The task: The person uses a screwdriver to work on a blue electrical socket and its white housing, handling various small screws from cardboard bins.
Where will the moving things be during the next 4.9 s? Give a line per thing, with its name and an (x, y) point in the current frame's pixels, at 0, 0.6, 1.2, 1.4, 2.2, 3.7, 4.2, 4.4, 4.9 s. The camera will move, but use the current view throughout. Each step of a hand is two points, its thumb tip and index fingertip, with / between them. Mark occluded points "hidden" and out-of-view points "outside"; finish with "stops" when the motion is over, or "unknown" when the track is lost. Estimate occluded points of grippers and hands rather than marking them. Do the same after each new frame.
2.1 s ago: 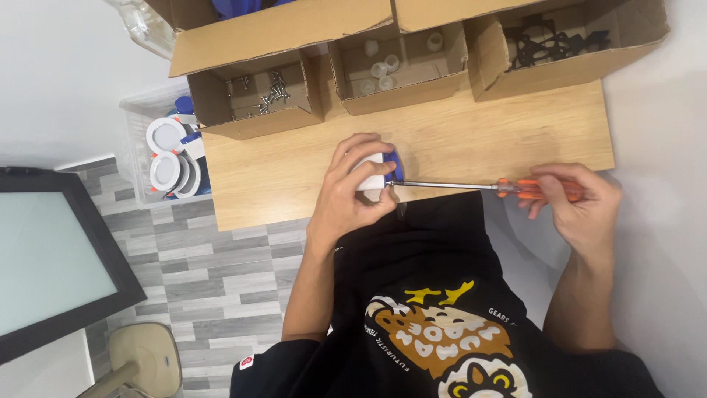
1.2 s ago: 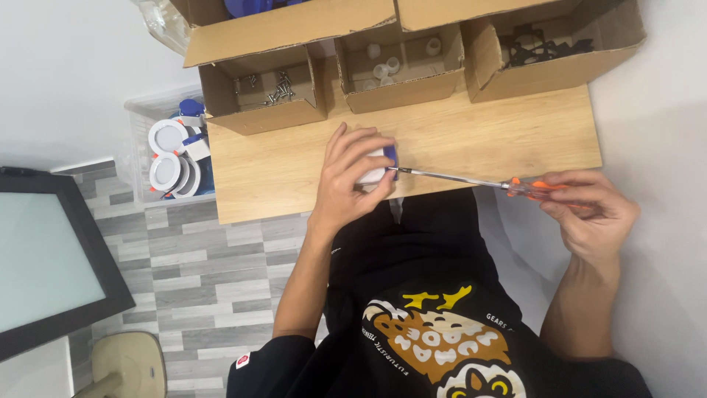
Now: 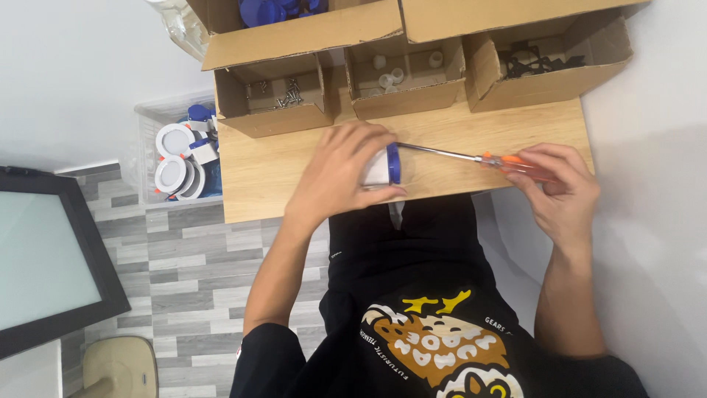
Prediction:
orange-handled screwdriver: (484, 159) (460, 152) (455, 152) (456, 154) (442, 155) (442, 155) (422, 142) (422, 139) (490, 67)
blue socket with flip lid and black back: (393, 164) (397, 166) (392, 161) (392, 163) (447, 201) (79, 167) (39, 128) (6, 95) outside
left hand: (407, 196)/(397, 138) (410, 189)/(409, 145) (406, 181)/(407, 144) (407, 185)/(406, 148) (452, 239)/(452, 186) (144, 154)/(218, 97) unknown
right hand: (511, 172)/(523, 154) (474, 161)/(479, 154) (475, 164)/(483, 154) (474, 164)/(483, 157) (457, 159)/(458, 163) (591, 50)/(575, 38) (418, 141)/(414, 136) (425, 139)/(422, 137) (489, 76)/(481, 52)

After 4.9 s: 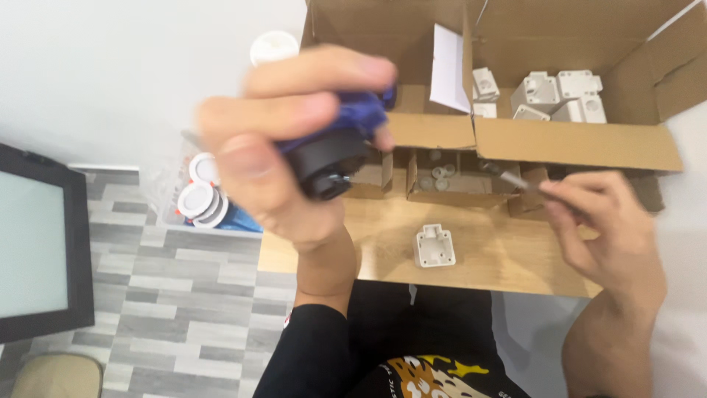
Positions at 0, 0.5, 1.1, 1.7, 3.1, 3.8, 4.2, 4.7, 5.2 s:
orange-handled screwdriver: (547, 195) (584, 154) (537, 147) (572, 135) (549, 160) (536, 163) (479, 196) (526, 156) (551, 152)
blue socket with flip lid and black back: (331, 142) (424, 100) (441, 91) (465, 88) (455, 100) (457, 99) (462, 143) (445, 91) (459, 89)
left hand: (246, 139)/(314, 118) (389, 54)/(435, 75) (421, 53)/(455, 64) (454, 35)/(479, 73) (429, 59)/(463, 73) (444, 67)/(463, 85) (454, 136)/(468, 136) (425, 47)/(452, 61) (443, 47)/(465, 63)
right hand: (552, 206)/(550, 187) (614, 161)/(575, 149) (543, 128)/(534, 134) (585, 113)/(532, 132) (593, 131)/(525, 141) (544, 142)/(497, 150) (503, 195)/(451, 184) (548, 135)/(518, 136) (549, 124)/(510, 132)

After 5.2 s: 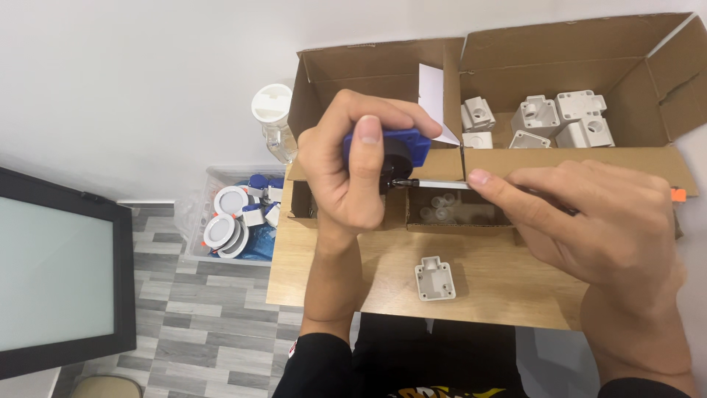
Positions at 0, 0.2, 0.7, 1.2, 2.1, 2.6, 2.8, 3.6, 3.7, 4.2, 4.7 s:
orange-handled screwdriver: (530, 188) (537, 188) (489, 185) (527, 178) (550, 181) (528, 177) (501, 198) (524, 179) (525, 177) (545, 182) (550, 175)
blue socket with flip lid and black back: (395, 153) (399, 151) (391, 148) (387, 148) (419, 140) (415, 139) (416, 157) (405, 150) (407, 152) (417, 153) (418, 149)
left hand: (369, 121)/(404, 126) (376, 112)/(410, 125) (367, 126)/(397, 121) (357, 129)/(387, 120) (399, 108)/(434, 117) (398, 105)/(422, 124) (405, 137)/(428, 141) (384, 119)/(423, 126) (387, 120)/(426, 129) (398, 122)/(432, 133) (404, 118)/(423, 133)
right hand: (519, 164)/(477, 176) (517, 166)/(477, 174) (497, 172)/(457, 175) (566, 171)/(510, 159) (546, 150)/(490, 164) (512, 159)/(467, 163) (489, 198)/(451, 184) (519, 161)/(490, 167) (528, 153)/(489, 163) (539, 151)/(490, 165) (539, 147)/(485, 160)

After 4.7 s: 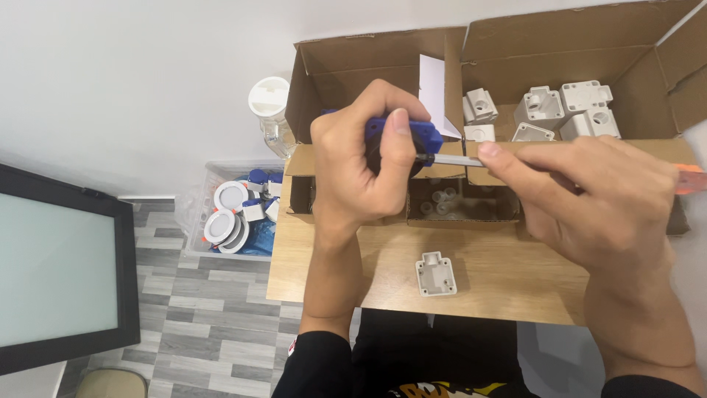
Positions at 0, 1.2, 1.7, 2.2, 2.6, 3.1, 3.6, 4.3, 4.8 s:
orange-handled screwdriver: (552, 169) (610, 163) (592, 159) (592, 160) (593, 176) (564, 200) (554, 209) (669, 210) (629, 215)
blue socket with flip lid and black back: (415, 144) (309, 101) (303, 88) (385, 61) (444, 103) (487, 141) (493, 165) (496, 186) (491, 175)
left hand: (400, 112)/(420, 127) (352, 136)/(246, 39) (253, 53)/(305, 48) (376, 88)/(370, 35) (397, 55)/(484, 74) (474, 94)/(528, 112) (485, 123)/(536, 134) (494, 137)/(525, 198) (485, 117)/(520, 177)
right hand: (541, 140)/(485, 154) (577, 153)/(594, 125) (559, 147)/(575, 120) (561, 137)/(570, 122) (535, 149)/(560, 120) (477, 186)/(515, 132) (483, 194)/(511, 156) (617, 184)/(548, 153) (590, 194)/(538, 142)

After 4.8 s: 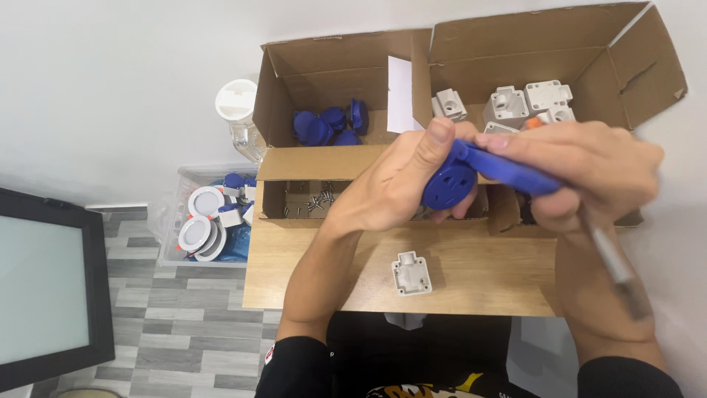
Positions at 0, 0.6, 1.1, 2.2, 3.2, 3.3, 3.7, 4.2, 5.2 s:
orange-handled screwdriver: (585, 216) (529, 220) (529, 204) (569, 174) (574, 176) (570, 174) (531, 185) (451, 271) (436, 283)
blue socket with flip lid and black back: (455, 180) (454, 184) (448, 150) (456, 131) (449, 130) (446, 128) (397, 102) (309, 98) (358, 121)
white square socket housing: (411, 274) (411, 274) (411, 274) (411, 274) (411, 274) (411, 274) (411, 274) (409, 277) (402, 291)
left hand: (441, 125)/(483, 181) (438, 146)/(476, 164) (446, 156)/(468, 102) (471, 149)/(468, 101) (455, 144)/(472, 91) (456, 149)/(468, 94) (419, 122)/(393, 72) (325, 93)/(304, 45) (368, 99)/(369, 90)
right hand: (548, 197)/(501, 145) (446, 217)/(481, 158) (444, 194)/(475, 139) (490, 134)/(492, 108) (471, 143)/(493, 119) (477, 135)/(499, 104) (463, 134)/(476, 114) (409, 282)/(407, 259) (429, 308)/(403, 288)

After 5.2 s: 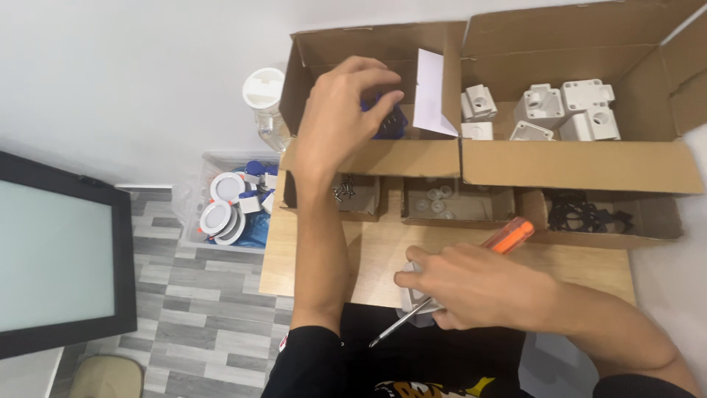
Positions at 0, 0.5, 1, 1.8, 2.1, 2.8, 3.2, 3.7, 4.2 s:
orange-handled screwdriver: (453, 284) (538, 234) (578, 235) (606, 259) (605, 257) (603, 264) (587, 267) (595, 269) (598, 274)
blue socket with flip lid and black back: (384, 115) hidden hidden hidden hidden hidden hidden (433, 134) (433, 134)
white square socket housing: (418, 290) (475, 187) (510, 187) (542, 185) (554, 162) (560, 226) (536, 221) (547, 221) (550, 227)
left hand: (396, 93)/(398, 84) (460, 164)/(481, 114) (477, 200)/(505, 112) (491, 217)/(503, 161) (522, 211)/(534, 183) (492, 209)/(504, 182) (470, 199)/(484, 200) (481, 200)/(493, 197) (484, 206)/(495, 203)
right hand: (444, 309)/(418, 286) (481, 218)/(486, 161) (483, 203)/(525, 145) (512, 230)/(570, 193) (518, 231)/(607, 153) (526, 234)/(596, 191) (541, 226)/(563, 207) (559, 219)/(572, 209) (570, 229)/(570, 216)

